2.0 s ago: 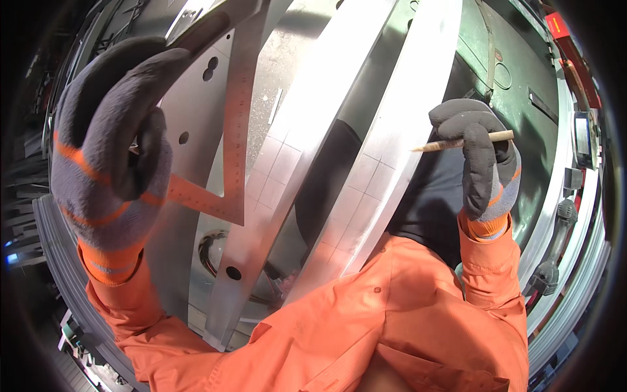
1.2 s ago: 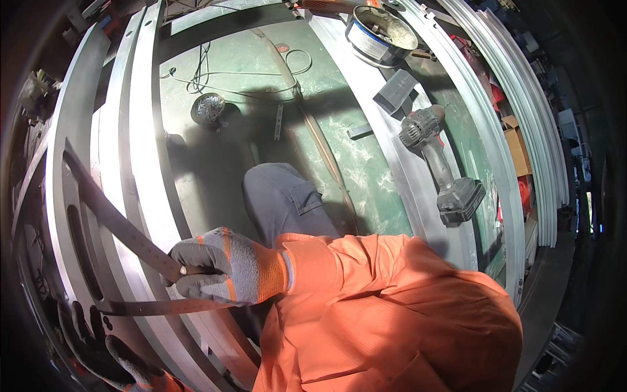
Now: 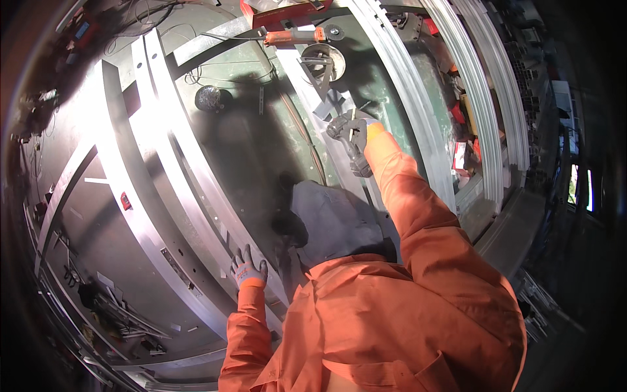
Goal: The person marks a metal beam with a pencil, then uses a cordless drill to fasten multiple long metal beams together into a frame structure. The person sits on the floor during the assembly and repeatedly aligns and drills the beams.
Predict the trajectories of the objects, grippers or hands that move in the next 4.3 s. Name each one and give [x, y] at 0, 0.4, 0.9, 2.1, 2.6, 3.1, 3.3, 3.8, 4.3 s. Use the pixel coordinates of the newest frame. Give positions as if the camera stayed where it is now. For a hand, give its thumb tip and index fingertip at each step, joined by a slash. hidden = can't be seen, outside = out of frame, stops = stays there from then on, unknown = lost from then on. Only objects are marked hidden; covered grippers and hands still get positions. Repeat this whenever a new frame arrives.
black cordless drill: [348, 143] [348, 143] [348, 143] [339, 162] [262, 231] [282, 151] [291, 127] [317, 78] [341, 119]
twist drill bit: [364, 106] [364, 106] [364, 106] [281, 169] [175, 243] [192, 110] [212, 73] outside [275, 34]
left hand: [263, 263]/[245, 244] [258, 303]/[242, 295] [259, 275]/[247, 264] [267, 278]/[259, 267] [182, 229]/[194, 203] [223, 92]/[234, 94] [244, 60]/[256, 64] [309, 21]/[312, 18] [270, 64]/[277, 56]
right hand: [348, 122]/[343, 117] [337, 93]/[336, 90] [364, 134]/[365, 134] [323, 168]/[325, 159] [258, 225]/[245, 223] [278, 172]/[265, 160] [281, 157]/[270, 140] [291, 101]/[294, 83] [322, 120]/[333, 103]

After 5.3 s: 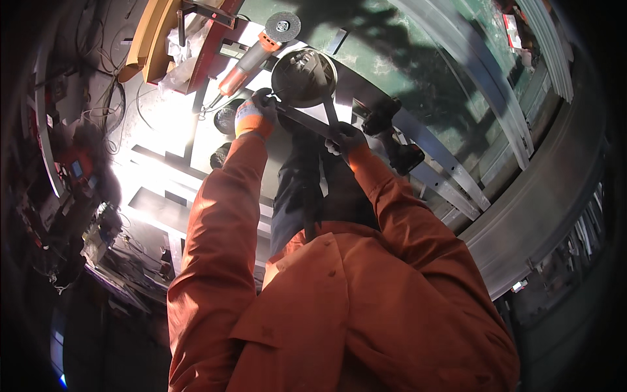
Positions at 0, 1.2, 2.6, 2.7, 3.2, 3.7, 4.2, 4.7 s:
metal triangle square ruler: [312, 113] [373, 142] [328, 84] [328, 84] hidden hidden hidden hidden
left hand: [271, 99]/[268, 92] [317, 89]/[304, 65] [282, 224]/[279, 221] [285, 229]/[284, 226] [249, 186]/[225, 190] [255, 194]/[230, 197] [247, 192]/[223, 193] [236, 182]/[216, 188]
right hand: [329, 126]/[325, 130] [386, 191]/[383, 188] [369, 162]/[375, 165] [346, 173]/[353, 171] [265, 146]/[262, 136] [235, 111]/[238, 105] [249, 145]/[250, 142] [339, 201]/[337, 202]

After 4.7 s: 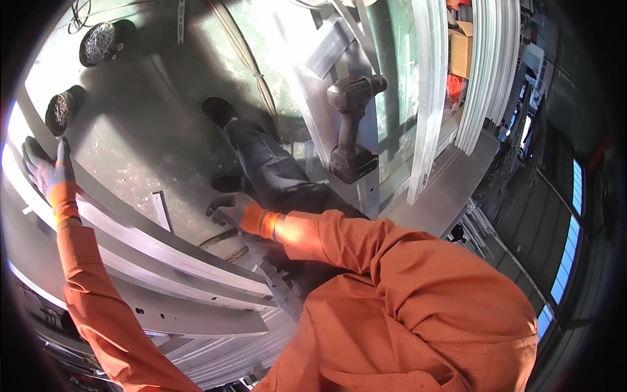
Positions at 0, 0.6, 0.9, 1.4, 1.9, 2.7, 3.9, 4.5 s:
small metal hole saw bit: hidden [217, 210] [237, 251] [310, 299] [343, 313] [348, 316] stops
left hand: [60, 137]/[30, 136] [232, 247]/[214, 245] [254, 251]/[235, 251] [325, 297]/[308, 302] [350, 314]/[342, 317] [350, 316]/[344, 317] [344, 312]/[338, 316] [352, 317]/[347, 323]
right hand: [215, 213]/[210, 215] [222, 220]/[214, 212] [245, 253]/[225, 254] [315, 290]/[294, 297] [347, 307]/[332, 317] [353, 308]/[344, 325] [350, 309]/[341, 324] [352, 313]/[337, 324]

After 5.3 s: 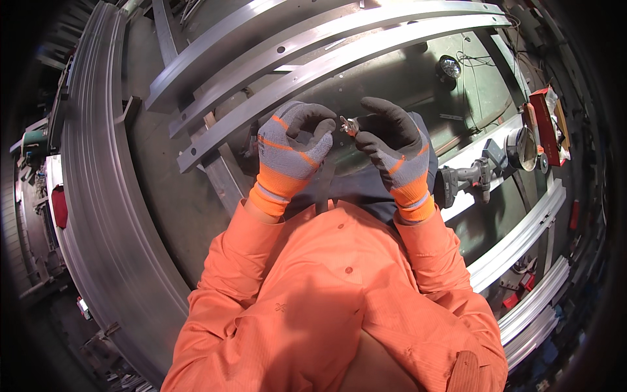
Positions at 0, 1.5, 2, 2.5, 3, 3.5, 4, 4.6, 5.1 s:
small metal hole saw bit: [350, 126] [353, 134] [356, 130] [354, 136] [380, 128] [376, 121] [378, 128] [389, 141] [397, 140]
left hand: [331, 131]/[331, 117] [340, 140]/[340, 126] [337, 142]/[336, 127] [341, 150]/[342, 134] [350, 122]/[351, 106] [379, 139]/[377, 123] [375, 144]/[374, 129] [383, 156]/[382, 139] [385, 152]/[388, 133]
right hand: [360, 138]/[363, 102] [364, 137]/[360, 105] [366, 137]/[364, 104] [363, 146]/[360, 111] [392, 130]/[381, 106] [439, 137]/[438, 126] [386, 144]/[386, 132] [395, 154]/[397, 146] [405, 144]/[406, 133]

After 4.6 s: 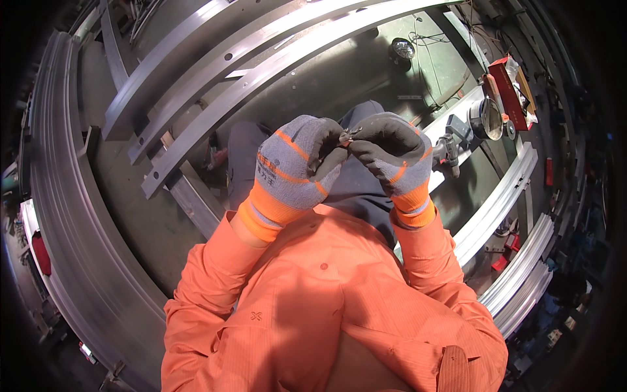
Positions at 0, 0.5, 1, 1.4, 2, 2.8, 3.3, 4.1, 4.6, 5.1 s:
black cordless drill: [446, 154] [446, 154] [446, 154] [440, 164] [450, 187] [299, 234] [341, 166] [360, 156] [368, 159] [370, 160]
small metal hole saw bit: [346, 138] [354, 136] [315, 127] [282, 151] [259, 163] [232, 154] [253, 123] [289, 112] stops
left hand: [341, 154]/[337, 137] [343, 150]/[344, 130] [320, 145]/[311, 118] [289, 158]/[278, 146] [271, 169]/[254, 156] [244, 147]/[244, 141] [267, 120]/[268, 108] [313, 122]/[296, 85] [316, 126]/[301, 89] [313, 128]/[286, 71]
right hand: [353, 151]/[354, 142] [364, 137]/[362, 126] [455, 166]/[452, 165] [425, 150]/[422, 150] [454, 147]/[447, 149] [333, 176]/[327, 162] [343, 164]/[340, 152] [351, 152]/[348, 141] [347, 166]/[350, 152] [346, 172]/[348, 149]

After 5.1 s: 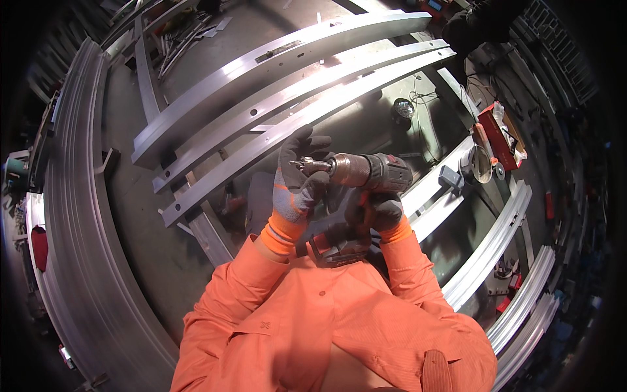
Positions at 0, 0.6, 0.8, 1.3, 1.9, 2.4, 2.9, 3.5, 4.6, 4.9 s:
black cordless drill: [364, 191] [362, 190] [359, 188] [360, 187] [351, 190] [331, 190] [298, 223] [297, 213] [313, 201] [313, 205]
small metal hole saw bit: [309, 165] [302, 163] [298, 159] [297, 156] [288, 166] [271, 159] [249, 183] [263, 180] [304, 158] [300, 160]
left hand: [328, 170]/[311, 130] [352, 187]/[361, 176] [351, 186]/[355, 168] [297, 157]/[321, 141] [344, 186]/[349, 147] [300, 178]/[327, 169] [273, 188]/[277, 189] [306, 211]/[298, 200] [324, 178]/[322, 174] [319, 175]/[318, 165]
right hand: [350, 214]/[352, 195] [352, 211]/[353, 192] [351, 212]/[351, 194] [346, 213]/[341, 194] [346, 207]/[342, 183] [331, 212]/[327, 183] [295, 240]/[295, 219] [294, 245]/[285, 217] [303, 217]/[305, 201] [301, 216]/[303, 202]

